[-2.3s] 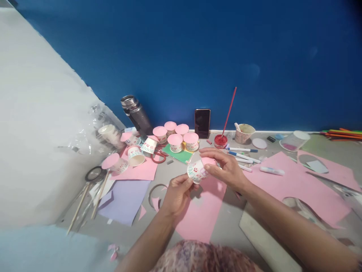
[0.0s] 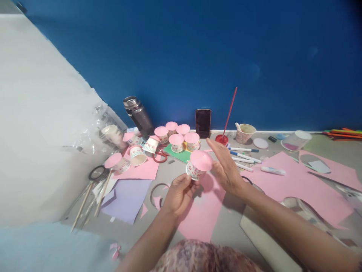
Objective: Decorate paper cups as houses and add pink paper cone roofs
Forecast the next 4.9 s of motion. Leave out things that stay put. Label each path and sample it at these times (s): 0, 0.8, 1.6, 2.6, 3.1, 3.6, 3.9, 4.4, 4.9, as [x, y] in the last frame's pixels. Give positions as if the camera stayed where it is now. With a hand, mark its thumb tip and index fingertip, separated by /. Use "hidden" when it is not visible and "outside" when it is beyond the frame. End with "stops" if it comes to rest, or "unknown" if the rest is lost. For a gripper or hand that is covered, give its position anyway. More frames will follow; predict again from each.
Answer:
pink paper cone roof: [201, 160] [205, 162] [184, 157] [175, 168] [177, 169] [177, 169] [178, 170] [180, 166] [183, 165]
left hand: [192, 176]/[194, 178] [195, 178]/[197, 182] [186, 173]/[184, 175] [164, 172]/[163, 157] [175, 171]/[180, 160] [178, 172]/[180, 160] [178, 170]/[180, 161] [170, 168]/[170, 155] [175, 168]/[174, 156]
right hand: [211, 163]/[206, 140] [204, 168]/[199, 148] [203, 162]/[202, 169] [200, 170]/[199, 179] [200, 171]/[199, 180] [200, 171]/[199, 179] [200, 171]/[199, 179] [202, 167]/[202, 174] [202, 167]/[202, 174]

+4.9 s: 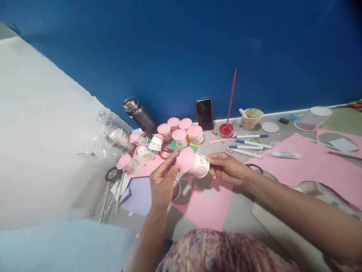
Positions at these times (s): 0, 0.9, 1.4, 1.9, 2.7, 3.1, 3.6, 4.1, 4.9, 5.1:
printed white paper cup: [199, 165] [197, 170] [197, 170] [194, 168] [194, 169] [199, 158] [200, 158] [153, 169] [149, 175] [145, 179]
pink paper cone roof: [186, 159] [186, 168] [183, 167] [181, 167] [182, 168] [188, 150] [194, 146] [153, 160] [142, 178] [140, 190]
left hand: [178, 164]/[176, 152] [188, 163]/[193, 156] [186, 162]/[192, 156] [173, 155]/[180, 147] [179, 154]/[181, 146] [158, 153]/[163, 143] [196, 165]/[194, 169] [153, 173]/[149, 177] [140, 190]/[141, 194] [146, 195]/[142, 194]
right hand: [205, 159]/[206, 166] [203, 165]/[206, 171] [203, 165]/[206, 171] [202, 165]/[204, 172] [201, 166]/[202, 174] [206, 156]/[208, 161] [208, 154]/[208, 159] [208, 154]/[207, 158] [207, 156]/[207, 160] [206, 158]/[207, 163]

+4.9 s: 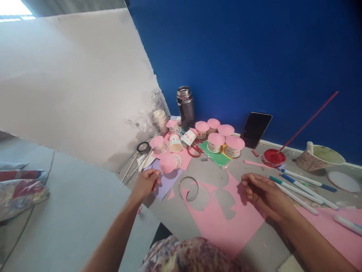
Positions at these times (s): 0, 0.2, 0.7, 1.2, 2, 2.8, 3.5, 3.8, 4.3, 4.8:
printed white paper cup: [174, 162] [169, 164] [169, 161] [168, 163] [161, 170] [163, 170] [162, 169] [163, 169] [232, 192] [229, 190]
pink paper cone roof: [167, 162] [162, 171] [163, 159] [160, 162] [157, 165] [158, 165] [156, 165] [157, 164] [233, 186] [230, 183]
left hand: [163, 172]/[161, 176] [166, 179]/[162, 176] [165, 168]/[151, 155] [170, 166]/[150, 152] [162, 168]/[152, 153] [163, 166]/[162, 155] [163, 173]/[143, 155] [162, 170]/[144, 154] [233, 197]/[220, 162] [215, 180]/[216, 173]
right hand: [248, 177]/[243, 179] [246, 178]/[241, 181] [243, 179]/[238, 183] [243, 181]/[238, 184] [238, 182]/[235, 188] [237, 185]/[234, 189] [238, 185]/[233, 188] [238, 185]/[234, 188] [262, 169]/[263, 172] [242, 181]/[238, 178]

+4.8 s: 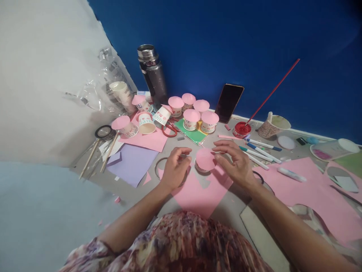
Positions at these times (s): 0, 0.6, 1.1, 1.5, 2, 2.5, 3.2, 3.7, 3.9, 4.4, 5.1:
left hand: [191, 158]/[192, 151] [201, 148]/[193, 156] [202, 148]/[193, 156] [206, 147]/[196, 153] [207, 147]/[195, 153] [205, 145]/[194, 154] [203, 150]/[194, 156] stops
right hand: [216, 155]/[212, 153] [207, 161]/[206, 151] [207, 161]/[206, 152] [207, 161]/[206, 152] [206, 162]/[205, 151] [205, 162]/[205, 151] [205, 162]/[205, 151] [204, 162]/[204, 151] [204, 162]/[204, 151] [212, 158]/[210, 149] [210, 164]/[208, 152]

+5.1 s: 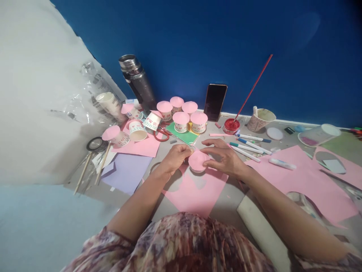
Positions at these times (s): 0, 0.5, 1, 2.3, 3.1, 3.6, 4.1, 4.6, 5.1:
printed white paper cup: [198, 167] [198, 165] [198, 167] [198, 166] [199, 167] [198, 167] [198, 166] [197, 167] [191, 170]
pink paper cone roof: [198, 160] [198, 159] [198, 160] [198, 159] [199, 161] [199, 161] [198, 160] [198, 159] [190, 163]
left hand: [196, 150]/[187, 157] [191, 159]/[192, 151] [190, 161]/[193, 156] [190, 167]/[191, 156] [196, 169]/[195, 153] [205, 172]/[200, 151] [200, 182]/[194, 155] [195, 186]/[189, 161] [188, 173]/[174, 147]
right hand: [202, 163]/[200, 153] [203, 162]/[201, 153] [204, 159]/[201, 152] [205, 149]/[203, 143] [201, 149]/[199, 144] [199, 147]/[198, 141] [203, 153]/[202, 144] [203, 161]/[201, 143] [214, 142]/[212, 136]

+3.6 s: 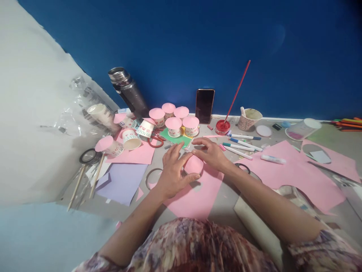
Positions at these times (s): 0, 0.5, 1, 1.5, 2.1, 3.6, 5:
printed white paper cup: [194, 170] [194, 170] [193, 170] [187, 174] [164, 165] [175, 163] [175, 163]
pink paper cone roof: [193, 164] [193, 163] [193, 163] [186, 168] [162, 160] [173, 155] [173, 155]
left hand: [199, 175]/[194, 154] [195, 185]/[187, 159] [191, 189]/[183, 166] [184, 177]/[168, 153] [158, 168]/[138, 146] [126, 149]/[129, 128] [134, 154]/[122, 130]
right hand: [193, 150]/[191, 145] [197, 156]/[196, 147] [197, 163]/[194, 147] [206, 145]/[204, 138] [205, 147]/[203, 142] [202, 158]/[200, 157] [202, 159]/[199, 158]

